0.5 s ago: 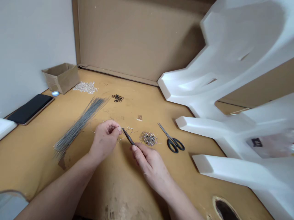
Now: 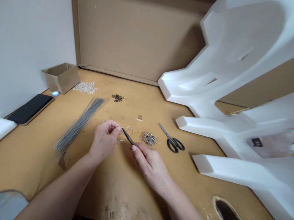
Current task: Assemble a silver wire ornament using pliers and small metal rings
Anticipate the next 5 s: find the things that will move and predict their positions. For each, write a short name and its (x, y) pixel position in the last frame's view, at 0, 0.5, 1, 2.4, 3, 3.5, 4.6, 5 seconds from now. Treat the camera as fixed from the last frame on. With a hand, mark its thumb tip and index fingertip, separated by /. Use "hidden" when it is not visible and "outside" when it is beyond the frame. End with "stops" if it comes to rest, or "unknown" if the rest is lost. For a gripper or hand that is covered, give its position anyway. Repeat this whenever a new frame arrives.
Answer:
left hand: (120, 127)/(121, 131) (121, 127)/(121, 131) (121, 128)/(121, 131) (120, 127)/(120, 130) (120, 128)/(120, 131) (119, 129)/(120, 132) (122, 127)/(120, 128) (119, 122)/(116, 124)
right hand: (133, 145)/(136, 159) (133, 145)/(136, 159) (133, 145)/(136, 159) (132, 144)/(136, 158) (132, 145)/(135, 158) (131, 145)/(128, 159) (136, 143)/(132, 157) (132, 145)/(137, 159)

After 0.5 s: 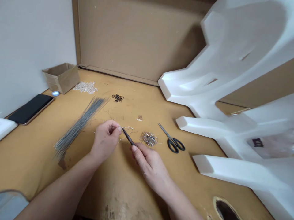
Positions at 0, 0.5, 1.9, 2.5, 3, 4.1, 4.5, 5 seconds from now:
left hand: (121, 127)/(121, 131) (121, 128)/(121, 131) (120, 127)/(120, 130) (120, 128)/(121, 131) (119, 129)/(120, 132) (122, 127)/(120, 128) (119, 122)/(116, 124) (121, 123)/(118, 126)
right hand: (133, 145)/(136, 159) (133, 145)/(136, 159) (132, 144)/(136, 158) (132, 145)/(135, 159) (131, 145)/(128, 159) (136, 143)/(132, 157) (132, 145)/(137, 160) (134, 143)/(135, 141)

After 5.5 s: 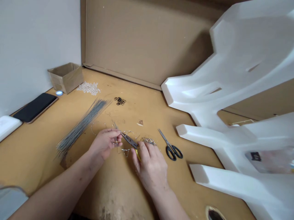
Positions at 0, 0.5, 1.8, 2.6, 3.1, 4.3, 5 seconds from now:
silver wire loop ornament: (122, 142) (123, 143) (123, 148) (124, 146) (125, 143) (124, 140) (121, 134)
left hand: (121, 132)/(120, 133) (121, 133)/(120, 135) (122, 137)/(120, 138) (125, 137)/(121, 139) (127, 137)/(124, 138) (122, 134)/(123, 138) (117, 128)/(120, 130)
right hand: (134, 147)/(136, 143) (134, 146)/(137, 141) (139, 148)/(140, 145) (139, 148)/(141, 143) (140, 148)/(141, 143) (139, 150)/(138, 148) (131, 146)/(133, 145)

